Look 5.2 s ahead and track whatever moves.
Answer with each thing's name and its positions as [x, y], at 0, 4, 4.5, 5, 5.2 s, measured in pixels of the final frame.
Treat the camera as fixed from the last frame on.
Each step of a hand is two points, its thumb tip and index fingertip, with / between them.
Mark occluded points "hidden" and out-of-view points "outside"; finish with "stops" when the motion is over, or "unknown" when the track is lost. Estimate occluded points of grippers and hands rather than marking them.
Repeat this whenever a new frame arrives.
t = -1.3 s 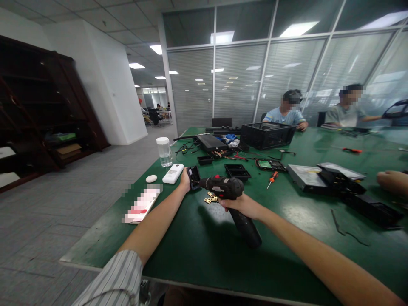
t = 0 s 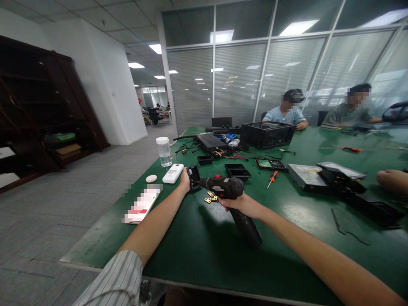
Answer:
right hand: [219, 203]/[221, 203] [217, 206]/[211, 183] [221, 203]/[219, 201] stops

